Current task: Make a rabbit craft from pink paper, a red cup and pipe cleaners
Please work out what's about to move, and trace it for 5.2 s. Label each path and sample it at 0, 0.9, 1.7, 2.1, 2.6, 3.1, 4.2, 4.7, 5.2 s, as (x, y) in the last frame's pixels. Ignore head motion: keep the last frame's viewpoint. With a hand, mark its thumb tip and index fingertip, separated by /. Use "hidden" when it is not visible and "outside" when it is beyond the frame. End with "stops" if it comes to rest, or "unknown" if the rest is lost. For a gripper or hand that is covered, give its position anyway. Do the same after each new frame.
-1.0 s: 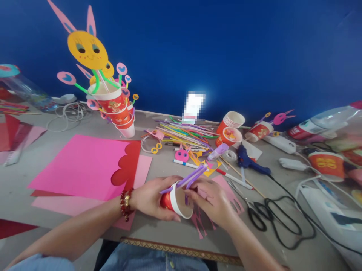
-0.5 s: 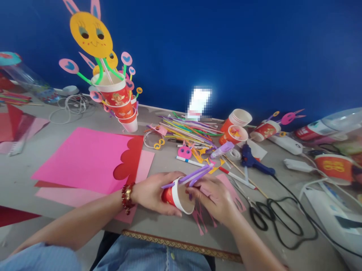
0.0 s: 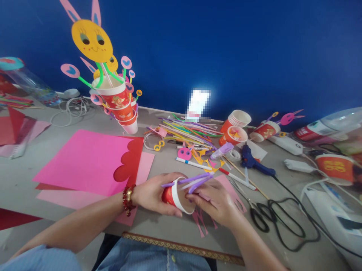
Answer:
left hand: (179, 225)/(191, 185) (178, 226)/(191, 185) (179, 227)/(191, 189) (178, 225)/(189, 189) (178, 222)/(189, 187) (175, 224)/(187, 189) (177, 224)/(188, 189) (178, 221)/(188, 186) (179, 215)/(188, 184)
right hand: (191, 194)/(187, 195) (190, 196)/(188, 193) (189, 201)/(187, 204) (188, 201)/(186, 197) (191, 200)/(184, 197) (191, 203)/(184, 203) (191, 204)/(187, 200) (191, 200)/(188, 197) (192, 194)/(190, 191)

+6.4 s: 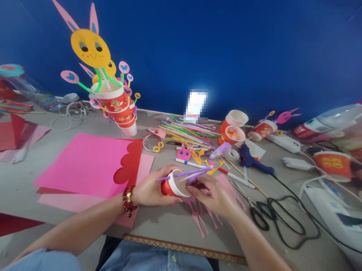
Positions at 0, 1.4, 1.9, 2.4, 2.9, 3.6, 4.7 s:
red paper cup with purple stems: (176, 184) (175, 184) (171, 180) (171, 180) (169, 179) (166, 178) (177, 195)
left hand: (181, 203)/(184, 172) (177, 211)/(180, 167) (177, 184)/(178, 173) (175, 195)/(177, 174) (169, 177)/(176, 171) (168, 193)/(176, 167) (178, 207)/(186, 195)
right hand: (189, 186)/(189, 188) (193, 187)/(192, 178) (194, 188)/(193, 180) (189, 185)/(188, 195) (193, 187)/(189, 190) (192, 190)/(189, 197) (196, 181)/(196, 190)

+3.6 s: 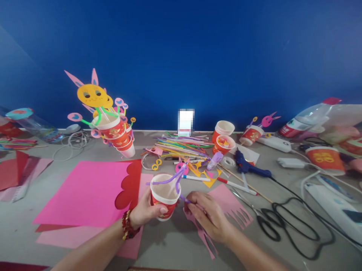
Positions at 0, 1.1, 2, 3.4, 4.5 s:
red paper cup with purple stems: (165, 196) (177, 213) (183, 215) (180, 210) (171, 199)
left hand: (167, 211)/(173, 183) (179, 225)/(187, 212) (189, 242)/(192, 204) (168, 196)/(184, 191) (167, 204)/(174, 181)
right hand: (191, 205)/(189, 213) (193, 195)/(195, 205) (187, 206)/(187, 204) (189, 205)/(182, 196) (193, 204)/(193, 205)

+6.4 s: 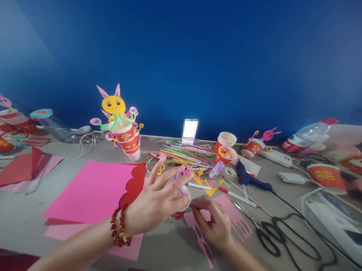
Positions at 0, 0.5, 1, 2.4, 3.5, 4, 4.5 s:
red paper cup with purple stems: (179, 205) (181, 212) (183, 212) (188, 190) (184, 196) (186, 195) (188, 195)
left hand: (177, 196)/(188, 201) (181, 192)/(186, 204) (183, 197)/(194, 209) (183, 200)/(183, 203) (184, 210)/(188, 207) (183, 205)/(192, 205) (184, 205)/(191, 207)
right hand: (196, 207)/(193, 208) (198, 209)/(196, 215) (197, 217)/(195, 220) (191, 212)/(182, 200) (194, 210)/(187, 205) (192, 210)/(190, 203) (192, 210)/(192, 206)

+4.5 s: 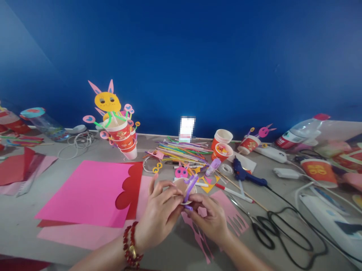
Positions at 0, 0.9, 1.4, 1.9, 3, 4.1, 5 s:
red paper cup with purple stems: (185, 192) (185, 194) (191, 203) (195, 208) (194, 208) (194, 208) (184, 198)
left hand: (181, 202)/(187, 204) (179, 206)/(186, 213) (185, 215)/(190, 222) (189, 220)/(192, 223) (189, 219)/(193, 223) (187, 218)/(189, 220) (181, 208)/(186, 213)
right hand: (188, 207)/(188, 203) (187, 210)/(188, 210) (205, 188)/(198, 187) (199, 191)/(196, 189) (202, 197)/(199, 191) (197, 201)/(193, 196) (199, 195)/(193, 184)

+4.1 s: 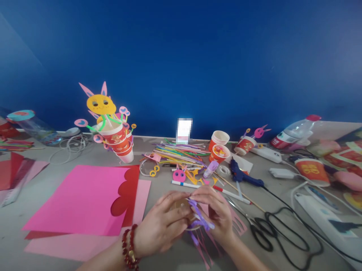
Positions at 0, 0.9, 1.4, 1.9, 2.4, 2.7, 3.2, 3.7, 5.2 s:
red paper cup with purple stems: (192, 213) (182, 203) (175, 192) (177, 191) (176, 189) (175, 188) (178, 188) stops
blue hot glue gun: (241, 175) (241, 175) (241, 175) (241, 174) (298, 172) (240, 218) (219, 215) (215, 216) (219, 218)
left hand: (185, 224)/(188, 226) (179, 213)/(184, 218) (166, 201)/(169, 203) (170, 202)/(173, 204) (172, 200)/(174, 205) (174, 201)/(175, 203) (178, 204)/(178, 203) stops
right hand: (195, 206)/(191, 201) (197, 199)/(191, 188) (253, 178)/(246, 172) (248, 181)/(241, 172) (274, 173)/(268, 173) (232, 222)/(224, 208) (213, 220)/(212, 220) (210, 219)/(219, 223) (213, 222)/(223, 225)

